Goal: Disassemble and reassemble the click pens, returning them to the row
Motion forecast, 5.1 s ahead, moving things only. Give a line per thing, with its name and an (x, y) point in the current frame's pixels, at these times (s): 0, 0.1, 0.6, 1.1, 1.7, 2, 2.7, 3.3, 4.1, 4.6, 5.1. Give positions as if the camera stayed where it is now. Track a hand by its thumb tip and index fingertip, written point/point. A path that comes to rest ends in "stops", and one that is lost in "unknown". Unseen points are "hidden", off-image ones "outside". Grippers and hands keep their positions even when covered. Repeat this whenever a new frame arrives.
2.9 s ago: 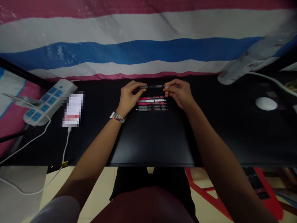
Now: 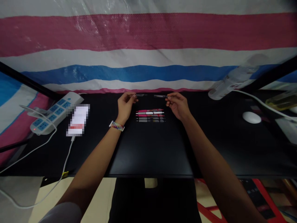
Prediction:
black click pen with gray grip: (159, 96) (159, 96) (159, 96) (159, 96) (151, 100) (151, 99) (151, 99) (151, 100) (153, 97) stops
left hand: (136, 94)/(135, 94) (136, 94)/(135, 94) (136, 95)/(135, 94) (136, 95)/(135, 94) (141, 95)/(140, 104) (144, 100)/(141, 98) (142, 98)/(142, 94) (142, 100)/(144, 99) (143, 99)/(142, 97) stops
right hand: (166, 97)/(168, 96) (166, 97)/(168, 96) (167, 97)/(170, 95) (167, 96)/(170, 95) (162, 100)/(164, 98) (162, 99)/(164, 98) (162, 100)/(164, 98) (161, 101)/(163, 99) (169, 96)/(161, 94) (168, 96)/(164, 93) (165, 101)/(164, 93)

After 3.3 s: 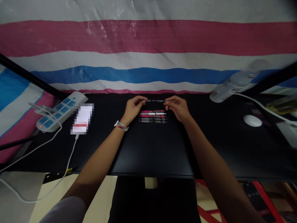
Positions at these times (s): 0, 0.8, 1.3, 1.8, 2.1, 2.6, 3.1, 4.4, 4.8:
right hand: (163, 102)/(166, 100) (171, 97)/(164, 96) (171, 97)/(166, 95) (167, 102)/(166, 94) (170, 96)/(168, 95) (172, 94)/(166, 92) (171, 97)/(167, 92) (174, 91)/(170, 94) (165, 100)/(169, 94)

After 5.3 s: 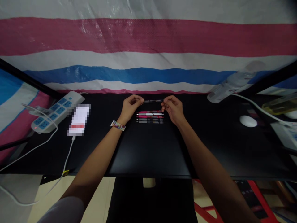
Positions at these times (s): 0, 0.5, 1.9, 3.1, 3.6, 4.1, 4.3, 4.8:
black click pen with gray grip: (153, 101) (150, 108) (150, 109) (150, 124) (150, 127) stops
pink click pen: (150, 111) (150, 111) (150, 111) (150, 127) (150, 130) stops
white click pen: (150, 115) (150, 115) (150, 115) (150, 130) (150, 133) stops
pink click pen: (150, 116) (150, 116) (150, 116) (149, 132) (150, 136) stops
black click pen with gray grip: (150, 120) (150, 120) (150, 120) (149, 136) (150, 139) stops
black click pen with gray grip: (150, 122) (150, 122) (150, 122) (149, 138) (149, 140) (147, 140) (147, 142) (147, 146)
left hand: (145, 99)/(143, 100) (145, 106)/(144, 107) (138, 100)/(140, 98) (137, 116)/(143, 113) (134, 121)/(139, 120) (135, 145)/(137, 139) (137, 145)/(140, 142) (140, 149)/(143, 148)
right hand: (163, 99)/(165, 101) (159, 107)/(156, 108) (167, 101)/(163, 97) (160, 120)/(156, 114) (162, 122)/(158, 119) (159, 145)/(155, 146) (157, 147)/(155, 147) (157, 150)/(154, 152)

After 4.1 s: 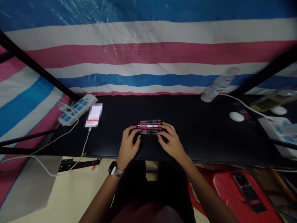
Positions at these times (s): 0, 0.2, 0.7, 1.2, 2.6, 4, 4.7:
black click pen with gray grip: (149, 133) (149, 135) (149, 138) (150, 137) (152, 103) stops
left hand: (139, 135)/(141, 130) (141, 136)/(143, 133) (143, 139)/(146, 137) (145, 139)/(147, 136) (146, 103)/(145, 104) (146, 97)/(143, 108) (144, 97)/(141, 110)
right hand: (159, 135)/(156, 136) (157, 136)/(155, 137) (157, 139)/(154, 141) (158, 137)/(157, 138) (158, 103)/(159, 102) stops

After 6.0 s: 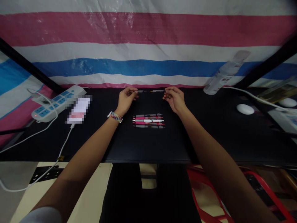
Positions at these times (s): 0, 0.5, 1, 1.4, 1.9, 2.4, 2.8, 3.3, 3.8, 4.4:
black click pen with gray grip: (155, 91) (157, 92) (158, 90) (160, 90) (160, 90) (160, 90) (150, 93) stops
left hand: (138, 91)/(137, 91) (139, 94)/(138, 91) (136, 92)/(135, 90) (136, 92)/(135, 89) (136, 90)/(135, 90) (136, 89)/(136, 91) (141, 92)/(139, 92) (142, 91)/(140, 92) (141, 98)/(142, 89) (143, 93)/(142, 93)
right hand: (165, 91)/(166, 90) (165, 92)/(166, 90) (166, 91)/(166, 89) (167, 90)/(169, 89) (168, 91)/(169, 89) (168, 90)/(169, 89) (160, 94)/(161, 91) stops

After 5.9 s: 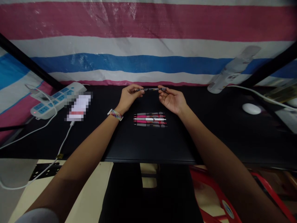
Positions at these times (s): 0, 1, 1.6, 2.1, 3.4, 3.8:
right hand: (165, 88)/(160, 85) (167, 86)/(166, 85) stops

